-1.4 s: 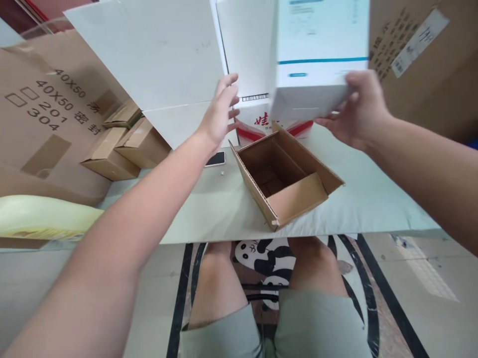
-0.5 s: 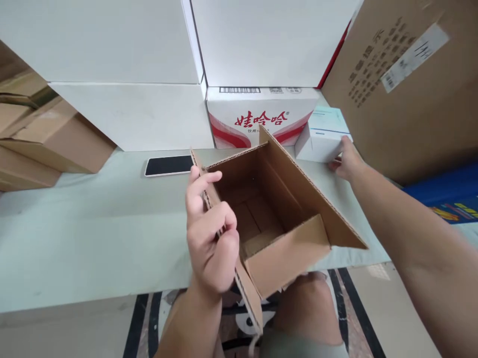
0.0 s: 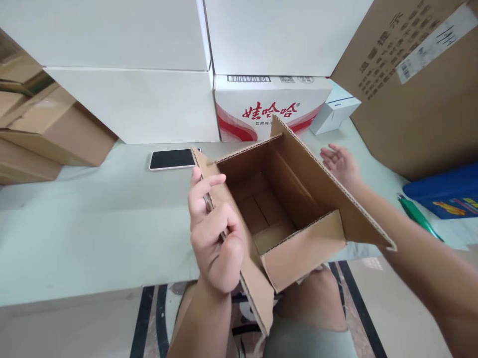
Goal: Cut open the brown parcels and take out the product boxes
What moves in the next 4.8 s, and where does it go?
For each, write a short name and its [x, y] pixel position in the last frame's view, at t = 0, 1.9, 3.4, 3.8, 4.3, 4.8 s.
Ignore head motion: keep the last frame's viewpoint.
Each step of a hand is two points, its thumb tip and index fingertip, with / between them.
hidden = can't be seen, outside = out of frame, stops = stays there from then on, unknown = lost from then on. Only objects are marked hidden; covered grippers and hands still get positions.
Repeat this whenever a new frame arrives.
wide brown cardboard box: [280, 214] [285, 210] hidden [346, 89] [346, 89] hidden
left hand: [234, 228]/[231, 244] [225, 225]/[234, 242] [253, 206]/[255, 219] [271, 211]/[268, 218] [256, 211]/[256, 218] [141, 227]/[144, 237]
right hand: [342, 143]/[332, 148] [384, 297]/[338, 223] unknown

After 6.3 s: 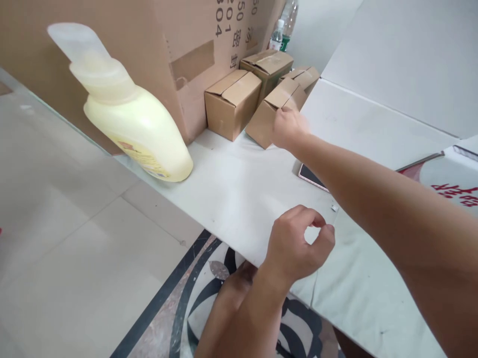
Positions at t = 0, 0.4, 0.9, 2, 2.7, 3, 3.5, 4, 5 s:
long narrow brown cardboard parcel: [274, 110] [271, 111] [270, 111] [321, 198] [364, 240] [387, 261] [412, 278] [435, 300] [459, 316]
white utility knife: [469, 314] [469, 314] [469, 314] [469, 314] outside [474, 310] [429, 275] outside outside
left hand: [330, 226]/[324, 235] [339, 231]/[332, 240] [324, 221]/[322, 225] [287, 204]/[278, 196] [338, 218]/[321, 208] [357, 230]/[347, 202] [388, 260]/[382, 246] [408, 271]/[397, 260] [426, 285]/[418, 274]

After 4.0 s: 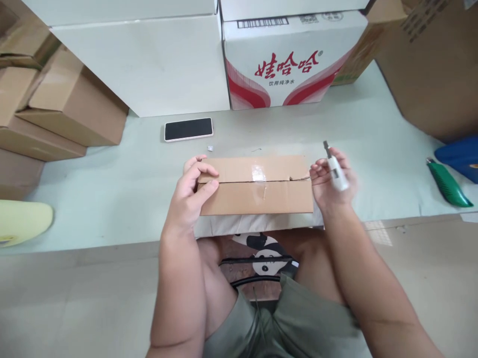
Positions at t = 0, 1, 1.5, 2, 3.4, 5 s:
long narrow brown cardboard parcel: [255, 185] [272, 185] [272, 184] [272, 184] [276, 184] [281, 211]
white utility knife: [336, 170] [352, 189] [346, 222] [346, 221] [411, 192] [311, 173]
left hand: [217, 182]/[215, 178] [236, 182]/[235, 176] [236, 182]/[235, 175] [235, 181]/[234, 175] [212, 163]/[208, 166] [223, 230]/[212, 216]
right hand: [330, 167]/[331, 154] [304, 179]/[292, 188] [297, 201]/[287, 197] [297, 199]/[286, 197] [418, 180]/[380, 172] [358, 216]/[332, 215]

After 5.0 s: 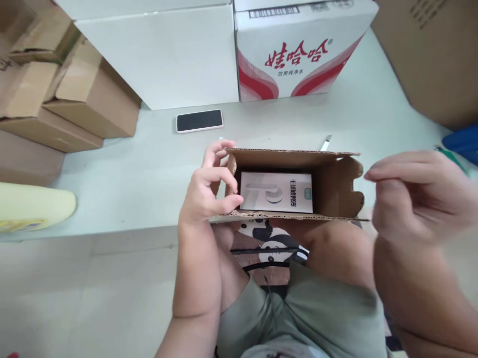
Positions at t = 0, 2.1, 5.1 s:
long narrow brown cardboard parcel: [295, 185] [288, 184] [342, 122]
teal and white product box: [276, 193] [314, 181] [439, 227]
left hand: [243, 200]/[228, 195] [256, 179]/[242, 187] [376, 298]/[372, 159]
right hand: [369, 178]/[345, 181] [325, 197]/[305, 185] [393, 268]/[438, 204]

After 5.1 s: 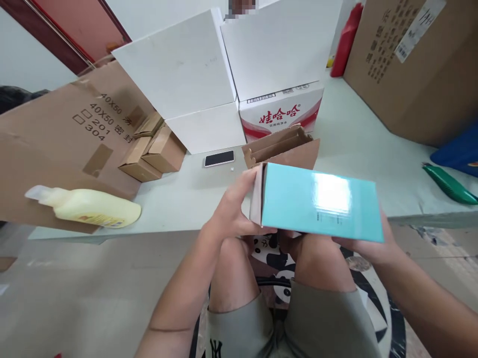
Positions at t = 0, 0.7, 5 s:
teal and white product box: [320, 202] [264, 76] hidden
left hand: [278, 235]/[270, 168] [237, 64]/[247, 81] [207, 157]/[220, 164]
right hand: [327, 244]/[339, 194] [287, 58]/[289, 63] [268, 149]/[267, 153]

